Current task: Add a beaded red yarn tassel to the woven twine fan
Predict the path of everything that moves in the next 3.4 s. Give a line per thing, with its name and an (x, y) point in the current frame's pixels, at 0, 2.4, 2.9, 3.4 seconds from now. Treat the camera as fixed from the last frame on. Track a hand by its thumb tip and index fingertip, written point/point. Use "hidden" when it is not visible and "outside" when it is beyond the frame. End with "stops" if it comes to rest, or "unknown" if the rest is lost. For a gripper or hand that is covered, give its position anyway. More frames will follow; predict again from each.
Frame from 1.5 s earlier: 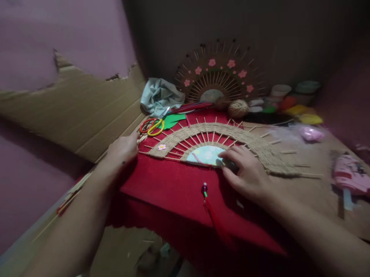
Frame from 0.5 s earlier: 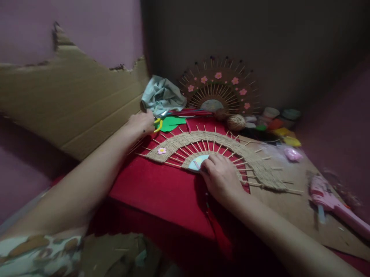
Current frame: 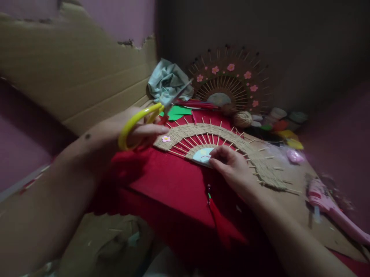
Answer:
right hand: (210, 160)/(211, 157) (222, 164)/(224, 156) stops

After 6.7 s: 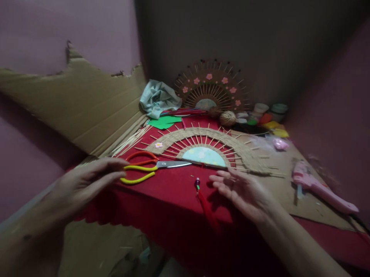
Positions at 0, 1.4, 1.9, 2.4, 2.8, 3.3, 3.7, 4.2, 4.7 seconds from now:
red and yellow handled scissors: (153, 165) (158, 142) (161, 136) (164, 131) stops
woven twine fan with blue center: (205, 145) (213, 123) (217, 120) (216, 119) (210, 123) (217, 122) (220, 125) (220, 128) (223, 127)
beaded red yarn tassel: (203, 203) (220, 193) (217, 187) (216, 187) (207, 184) (209, 178) (216, 180) (220, 184) (221, 187)
short wooden stick: hidden hidden hidden hidden hidden (133, 134) (158, 140) (211, 154) (213, 157)
left hand: (119, 172)/(125, 166) (156, 148)/(145, 153) unknown
right hand: (226, 169)/(223, 169) (239, 143)/(234, 138) (242, 136)/(239, 127) (239, 141)/(236, 128) (230, 143)/(225, 133) (233, 143)/(230, 136) (235, 142)/(229, 135) (233, 143)/(229, 139) (233, 147)/(232, 140)

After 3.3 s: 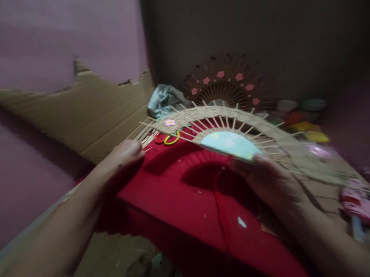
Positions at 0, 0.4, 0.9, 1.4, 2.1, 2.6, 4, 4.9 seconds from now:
woven twine fan with blue center: (230, 130) (232, 133) (232, 137) (236, 136) (236, 137) (236, 137) (238, 139) (237, 142)
beaded red yarn tassel: (220, 202) (228, 206) (233, 214) (234, 217) (235, 217) stops
short wooden stick: (140, 141) (162, 148) (234, 172) (240, 178) (240, 179) (241, 185) (236, 187) (227, 189)
right hand: (253, 155)/(248, 146) (255, 154)/(247, 144) (253, 156)/(247, 150) (253, 161)/(250, 152) (256, 158)/(251, 150) (259, 158)/(254, 152) (257, 157)/(248, 150) (255, 159)/(252, 154)

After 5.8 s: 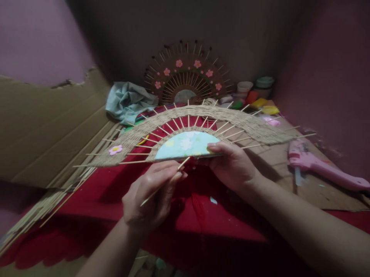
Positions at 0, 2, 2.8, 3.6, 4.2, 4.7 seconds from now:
red and yellow handled scissors: (142, 140) (142, 140) (142, 140) (142, 140) (143, 132) (132, 128)
woven twine fan with blue center: (188, 130) (202, 107) (196, 134) (195, 145) stops
beaded red yarn tassel: (198, 205) (203, 185) (171, 192) (159, 190) (158, 194) (157, 198)
short wooden stick: (168, 179) hidden (124, 165) stops
left hand: (175, 177)/(178, 169) (135, 159)/(141, 152) (164, 196)/(169, 194) (157, 201)/(163, 185) (142, 134)/(139, 131) (130, 136)/(125, 121)
right hand: (209, 145)/(206, 140) (224, 131)/(218, 114) (208, 150)/(207, 142) (166, 199)/(151, 183) (164, 187)/(156, 194) (165, 187)/(156, 195)

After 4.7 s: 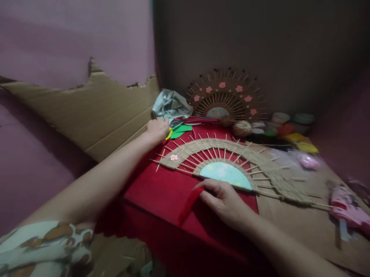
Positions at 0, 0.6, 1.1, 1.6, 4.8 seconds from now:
red and yellow handled scissors: (170, 129) (171, 194) (168, 226) (166, 263) hidden
beaded red yarn tassel: (191, 199) (187, 212) (195, 218) (198, 229) (221, 243)
left hand: (168, 135)/(166, 121) (188, 210)/(184, 183) (180, 250)/(178, 209) outside/(180, 244) unknown
right hand: (200, 192)/(190, 196) (193, 209)/(186, 205) (205, 245)/(194, 236) (191, 239)/(184, 240) outside

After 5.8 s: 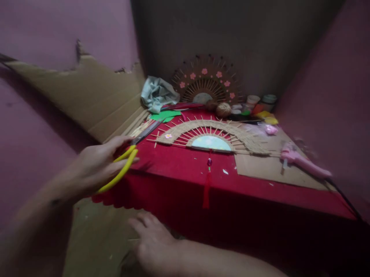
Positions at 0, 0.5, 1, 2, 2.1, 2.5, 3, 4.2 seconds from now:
red and yellow handled scissors: (129, 148) (132, 121) (133, 122) stops
woven twine fan with blue center: (212, 135) (212, 135) (212, 135) (212, 135) (212, 135) (212, 135) (212, 135) (215, 97)
beaded red yarn tassel: (208, 184) (208, 184) (208, 184) (206, 181) (206, 181) (205, 176) (205, 174) (213, 156)
left hand: (130, 163)/(132, 145) (139, 123)/(133, 120) unknown
right hand: (123, 271)/(121, 258) (168, 249)/(162, 243) (217, 175)/(212, 179) (228, 171)/(224, 172) (238, 178)/(235, 181) (267, 215)/(274, 228) (230, 161)/(227, 163) (234, 116)/(235, 112)

